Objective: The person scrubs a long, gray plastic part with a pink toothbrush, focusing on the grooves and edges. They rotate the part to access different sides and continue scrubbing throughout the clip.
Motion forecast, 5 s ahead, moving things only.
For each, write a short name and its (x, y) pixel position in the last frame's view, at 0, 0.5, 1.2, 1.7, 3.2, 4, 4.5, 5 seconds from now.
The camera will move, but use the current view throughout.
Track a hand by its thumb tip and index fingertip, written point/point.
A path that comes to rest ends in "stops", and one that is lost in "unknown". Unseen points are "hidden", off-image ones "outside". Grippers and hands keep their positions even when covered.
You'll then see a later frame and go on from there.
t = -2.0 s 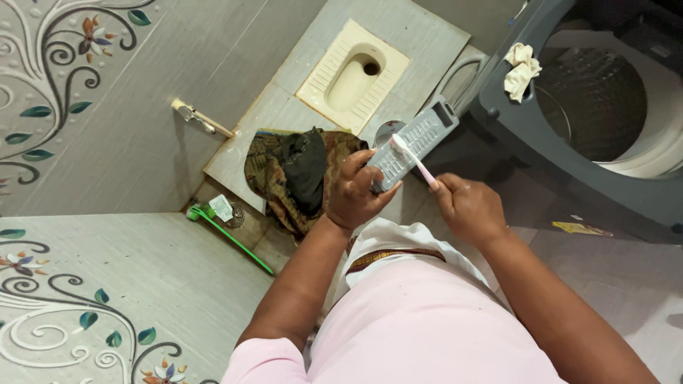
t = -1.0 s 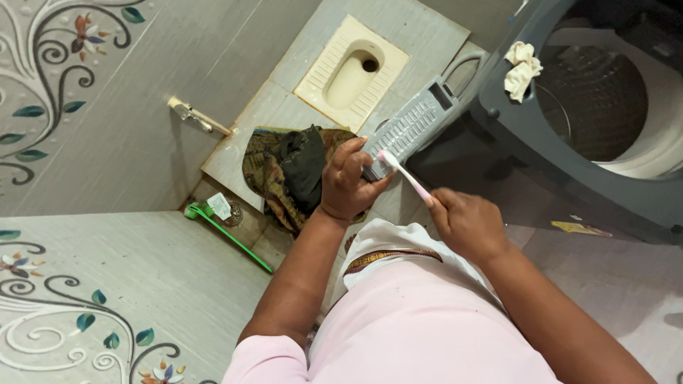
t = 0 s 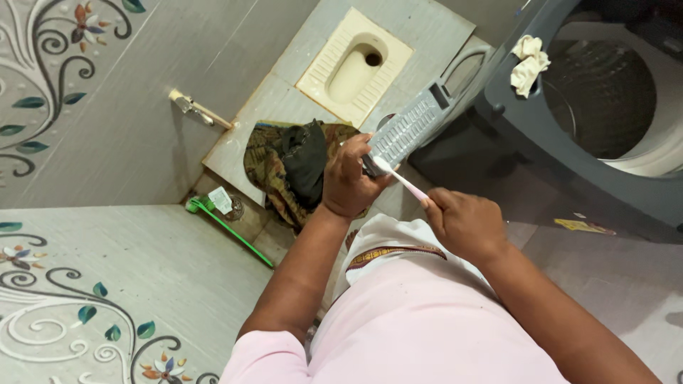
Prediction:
long gray plastic lint filter: (406, 128) (412, 131) (417, 159) (410, 164) (401, 144) stops
pink and white toothbrush: (409, 186) (407, 178) (480, 124) (471, 127) (446, 163) (413, 177) (416, 166) (440, 160)
left hand: (399, 168)/(367, 147) (405, 170)/(371, 145) (400, 192)/(376, 166) (389, 194)/(379, 150) (391, 176)/(379, 132) (392, 178)/(372, 122) stops
right hand: (426, 199)/(434, 207) (424, 192)/(433, 198) (471, 139)/(462, 144) (458, 150)/(461, 154) (460, 198)/(449, 164) (436, 204)/(419, 175) (437, 197)/(419, 170) (455, 193)/(439, 166)

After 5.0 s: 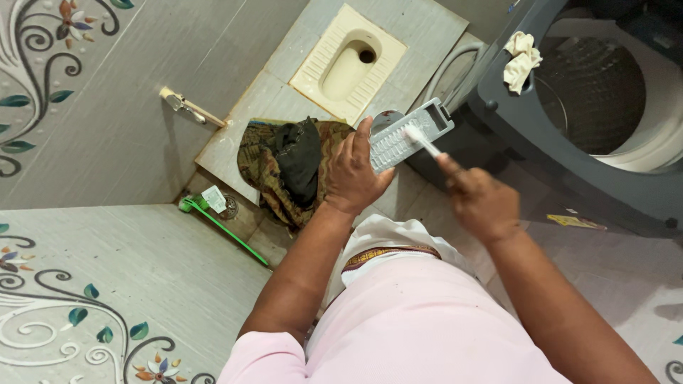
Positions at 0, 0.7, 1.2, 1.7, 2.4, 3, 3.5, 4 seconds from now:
long gray plastic lint filter: (401, 139) (402, 134) (407, 147) (408, 145) (409, 149) (409, 161) (409, 160) (410, 154)
pink and white toothbrush: (438, 155) (415, 179) (422, 168) (438, 155) (461, 157) (452, 177) (455, 173) (433, 176)
left hand: (392, 171)/(367, 116) (390, 169)/(365, 115) (395, 179)/(380, 127) (395, 177)/(375, 125) (396, 177)/(392, 136) (395, 190)/(393, 151) (395, 187)/(388, 149) (399, 185)/(392, 140)
right hand: (453, 187)/(437, 160) (440, 204)/(422, 179) (444, 196)/(428, 170) (455, 186)/(440, 160) (470, 191)/(465, 164) (463, 192)/(450, 171) (458, 200)/(457, 175) (452, 199)/(449, 173)

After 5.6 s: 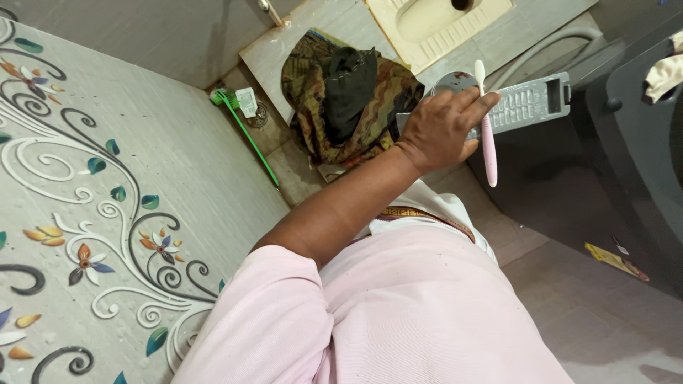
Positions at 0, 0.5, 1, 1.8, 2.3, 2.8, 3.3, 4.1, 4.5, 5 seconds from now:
long gray plastic lint filter: (493, 109) (496, 109) (494, 112) (486, 129) (489, 135) (488, 138) (485, 137) (488, 140) (495, 143) (498, 145)
pink and white toothbrush: (487, 128) (485, 127) (481, 130) (508, 152) (526, 155) (505, 169) (504, 169) (507, 163) (512, 168) (512, 170)
left hand: (475, 140)/(496, 93) (473, 141)/(495, 93) (469, 144)/(489, 97) (459, 160)/(484, 103) (461, 163)/(475, 117) (459, 165)/(471, 120) (457, 164)/(467, 118) (463, 165)/(475, 119) (470, 169)/(486, 124) (470, 172)/(487, 125)

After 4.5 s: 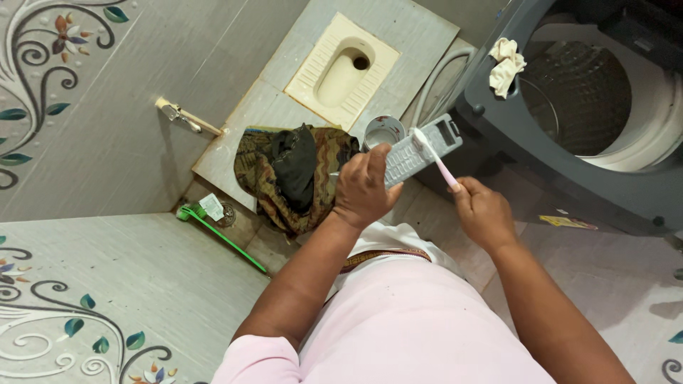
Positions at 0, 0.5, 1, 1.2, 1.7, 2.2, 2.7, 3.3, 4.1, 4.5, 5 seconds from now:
long gray plastic lint filter: (407, 156) (410, 156) (400, 148) (386, 140) (375, 133) (375, 131) (373, 125) (385, 132) (386, 136) (392, 138) (403, 140)
pink and white toothbrush: (441, 165) (442, 167) (436, 159) (426, 167) (414, 169) (409, 170) (408, 166) (399, 160) (412, 185) (408, 172) (417, 188)
left hand: (400, 184)/(387, 146) (402, 186)/(390, 146) (395, 177)/(377, 140) (382, 170)/(360, 135) (373, 165)/(348, 130) (378, 162)/(349, 128) (375, 158)/(345, 126) (380, 162)/(357, 129) (380, 166)/(361, 133) (381, 172)/(370, 138) (386, 177)/(365, 143)
right hand: (457, 185)/(455, 186) (455, 187)/(454, 190) (452, 179)/(452, 181) (441, 187)/(444, 188) (429, 185)/(434, 188) (426, 188)/(429, 192) (425, 185)/(429, 190) (418, 179)/(422, 181) (428, 199)/(432, 203) (429, 189)/(432, 192) (436, 203)/(435, 209)

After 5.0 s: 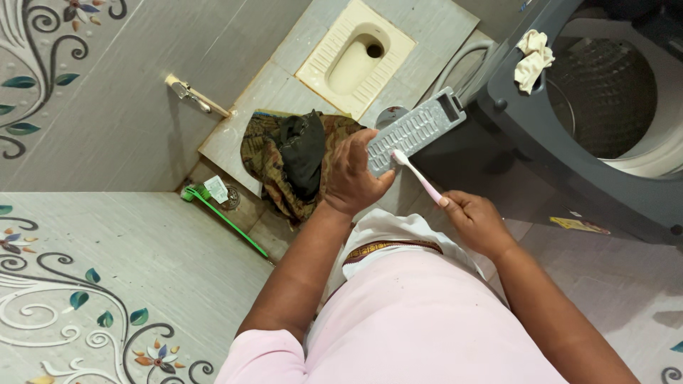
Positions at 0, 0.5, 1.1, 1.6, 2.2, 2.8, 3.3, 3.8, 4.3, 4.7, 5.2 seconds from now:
long gray plastic lint filter: (412, 131) (411, 134) (408, 132) (413, 123) (419, 117) (411, 115) (408, 121) (417, 130) (426, 139) (426, 146) (412, 154)
pink and white toothbrush: (423, 181) (419, 183) (414, 169) (413, 166) (411, 160) (416, 178) (413, 181) (420, 173) (424, 158) (423, 162) (428, 180)
left hand: (392, 168)/(374, 132) (393, 168)/(376, 135) (392, 165)/(373, 136) (397, 154)/(375, 128) (400, 152)/(377, 122) (395, 147)/(369, 116) (387, 143)/(364, 105) (403, 165)/(372, 114) (402, 172)/(382, 120) (399, 176)/(383, 119) (406, 182)/(377, 130)
right hand: (441, 197)/(439, 203) (437, 200)/(439, 207) (435, 189)/(435, 196) (434, 185)/(434, 194) (433, 181)/(432, 188) (435, 194)/(434, 197) (438, 190)/(440, 191) (449, 182)/(454, 180) (449, 163)/(454, 162) (447, 166)/(455, 164) (457, 184)/(461, 184)

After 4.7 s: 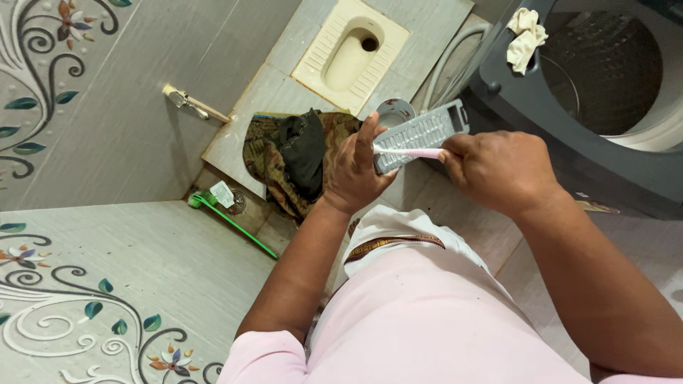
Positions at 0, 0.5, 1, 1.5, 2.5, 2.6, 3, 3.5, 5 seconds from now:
long gray plastic lint filter: (419, 135) (407, 146) (404, 142) (409, 142) (399, 139) (400, 135) (397, 133) (405, 134) (530, 125)
pink and white toothbrush: (418, 153) (426, 170) (422, 155) (418, 154) (449, 143) (443, 145) (442, 143) (479, 140) (567, 280)
left hand: (396, 169)/(373, 113) (404, 174)/(369, 124) (401, 169)/(371, 122) (403, 168)/(375, 123) (396, 170)/(365, 145) (397, 169)/(365, 145) (396, 166)/(362, 143) (397, 168)/(365, 146) (494, 128)/(474, 116)
right hand: (442, 154)/(451, 152) (455, 172)/(460, 172) (456, 162)/(461, 164) (450, 163)/(454, 164) (467, 161)/(462, 173) (465, 165)/(461, 176) (460, 161)/(458, 173) (489, 163)/(476, 174) (563, 297)/(543, 300)

